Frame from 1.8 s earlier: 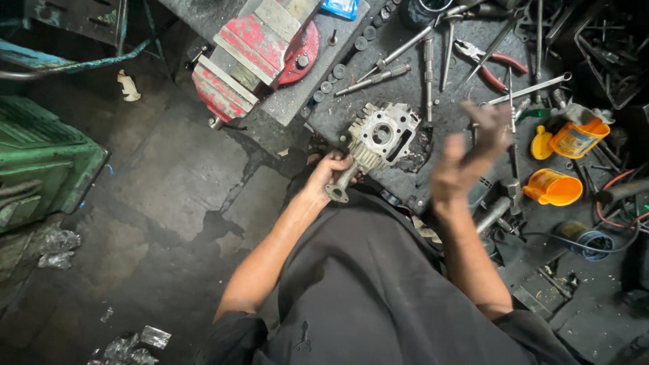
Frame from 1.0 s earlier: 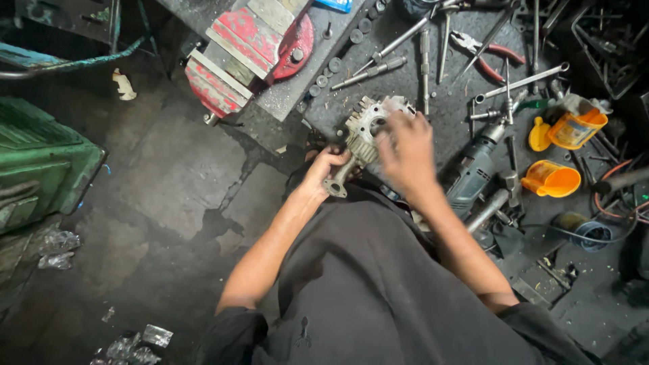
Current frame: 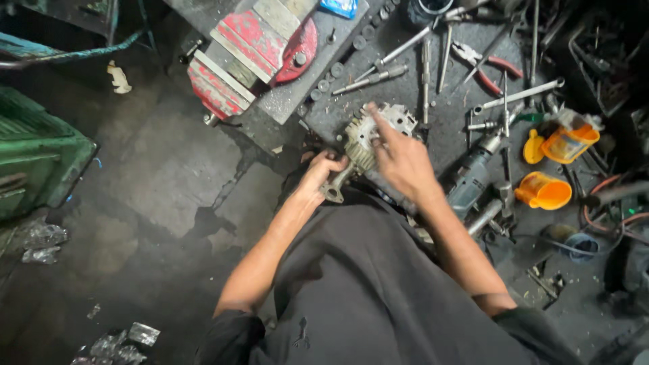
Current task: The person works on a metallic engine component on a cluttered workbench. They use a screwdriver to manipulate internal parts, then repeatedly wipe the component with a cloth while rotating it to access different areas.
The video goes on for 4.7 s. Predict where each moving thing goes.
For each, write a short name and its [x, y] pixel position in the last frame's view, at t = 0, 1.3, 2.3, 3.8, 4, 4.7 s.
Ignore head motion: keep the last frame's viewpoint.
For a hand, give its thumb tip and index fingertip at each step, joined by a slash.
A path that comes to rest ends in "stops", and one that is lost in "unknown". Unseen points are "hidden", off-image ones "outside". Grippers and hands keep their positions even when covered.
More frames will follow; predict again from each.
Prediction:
finned metal cylinder head with intake pipe: [376, 135] [375, 138] [376, 138] [371, 138] [370, 134] [361, 123]
left hand: [345, 158]/[342, 155] [342, 163]/[336, 157] [343, 160]/[333, 158] [338, 158]/[336, 159] [340, 157]/[330, 155] [334, 144]/[326, 138]
right hand: [374, 142]/[373, 97] [369, 149]/[369, 114] [364, 153]/[369, 121] [370, 149]/[377, 135] [367, 145]/[381, 132] [364, 131]/[378, 117]

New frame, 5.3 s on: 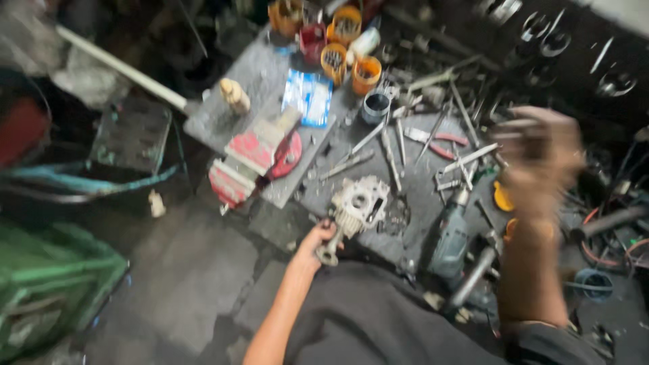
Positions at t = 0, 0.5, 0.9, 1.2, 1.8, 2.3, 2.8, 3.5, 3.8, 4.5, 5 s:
left hand: [336, 226]/[334, 224] [335, 230]/[333, 225] [336, 230]/[334, 226] [336, 231]/[336, 225] [338, 232]/[333, 231] [337, 226]/[341, 225] [331, 224]/[324, 225] [334, 225]/[332, 220] [338, 226]/[337, 225] [341, 225]/[337, 224] [322, 235]/[328, 235]
right hand: [501, 145]/[517, 134] [365, 205]/[373, 200] [363, 213]/[366, 202] [372, 220]/[364, 206] [357, 226]/[359, 209] [355, 227]/[358, 208] [353, 222]/[355, 203] [356, 224]/[362, 200] [362, 225]/[366, 202] [358, 201]/[373, 188] [450, 212]/[459, 207]

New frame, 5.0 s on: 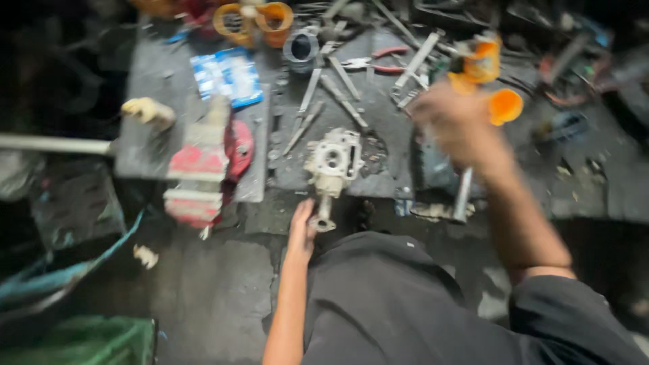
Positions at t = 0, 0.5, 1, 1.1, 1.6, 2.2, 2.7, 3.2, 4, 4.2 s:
thin metal engine valve: hidden [357, 213] [428, 228] [431, 232] [445, 210] hidden hidden hidden [524, 239] [522, 239]
grey wiping cloth: hidden hidden hidden hidden hidden outside outside outside [520, 188] [446, 200]
left hand: [308, 203]/[314, 200] [309, 276]/[305, 271] [358, 254]/[360, 244] [366, 263]/[369, 253] [338, 276]/[326, 261] [436, 258]/[428, 242] [447, 264]/[441, 249] [462, 258]/[456, 245] [441, 200]/[443, 186] [411, 195]/[433, 183]
right hand: [417, 121]/[423, 111] [366, 226]/[368, 220] [445, 242]/[416, 232] [449, 246]/[419, 236] [447, 215]/[438, 211] [483, 183]/[499, 173] [516, 164]/[524, 165] [574, 158]/[567, 155] [518, 218]/[524, 205] [518, 218]/[518, 218]

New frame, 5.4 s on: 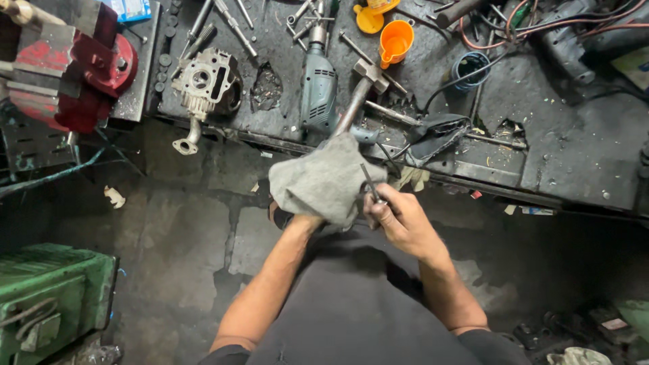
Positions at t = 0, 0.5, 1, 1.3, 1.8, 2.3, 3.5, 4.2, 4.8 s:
thin metal engine valve: [371, 186] [359, 189] [368, 197] [374, 202] [398, 204] [360, 194] [382, 188] hidden hidden
grey wiping cloth: [322, 181] [325, 185] [335, 183] [333, 180] [330, 181] [338, 185] hidden outside outside
left hand: [324, 164]/[343, 157] [323, 170]/[340, 162] [331, 177]/[347, 169] [326, 166]/[341, 159] [333, 175]/[344, 171] [339, 184]/[347, 181] outside [225, 190]/[228, 191] [201, 178]/[207, 169]
right hand: [372, 205]/[368, 211] [354, 197]/[361, 193] [368, 196]/[369, 211] [385, 203]/[386, 229] [403, 211]/[412, 197] [375, 219]/[367, 219] [404, 207]/[401, 212] [324, 229]/[329, 241] [317, 270]/[319, 264]

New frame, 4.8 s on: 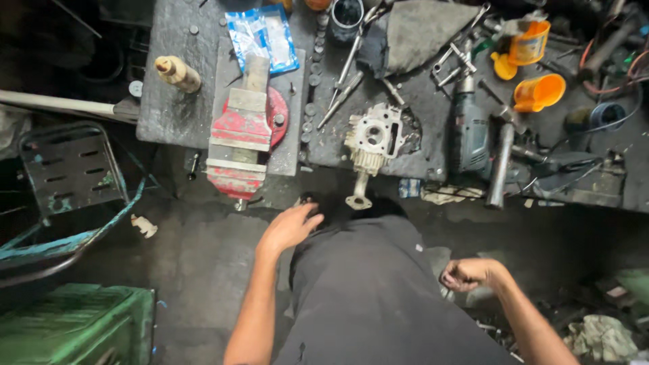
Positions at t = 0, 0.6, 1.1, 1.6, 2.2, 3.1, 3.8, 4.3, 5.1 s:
left hand: [322, 217]/[316, 204] [359, 177]/[349, 171] [356, 183]/[350, 178] [357, 181]/[354, 176] [354, 180]/[345, 178] [356, 180]/[350, 179] [354, 180]/[343, 181] [355, 177]/[351, 174] [355, 177]/[352, 176]
right hand: [453, 295]/[453, 288] [417, 147]/[422, 137] [373, 136]/[383, 126] [367, 142]/[377, 137] [367, 161]/[367, 146] [374, 160]/[374, 143] [375, 160]/[371, 145] [372, 156]/[380, 128] [378, 163]/[382, 131]

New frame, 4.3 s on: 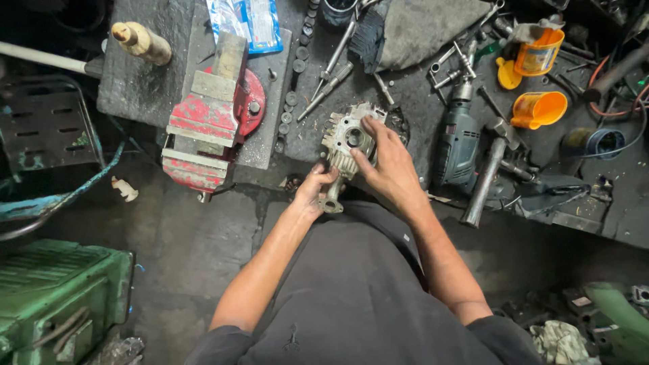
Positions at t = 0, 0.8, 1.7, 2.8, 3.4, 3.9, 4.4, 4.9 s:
left hand: [337, 169]/[334, 165] [337, 169]/[334, 168] [334, 170]/[332, 164] [330, 173]/[320, 173] [332, 171]/[317, 177] [332, 175]/[320, 173] [330, 172]/[319, 173] [331, 174]/[326, 166]
right hand: [353, 154]/[366, 125] [359, 160]/[366, 128] [353, 160]/[366, 127] [345, 160]/[354, 140] [357, 152]/[368, 121] [346, 163]/[349, 145] [350, 151]/[351, 138] [345, 150]/[362, 132]

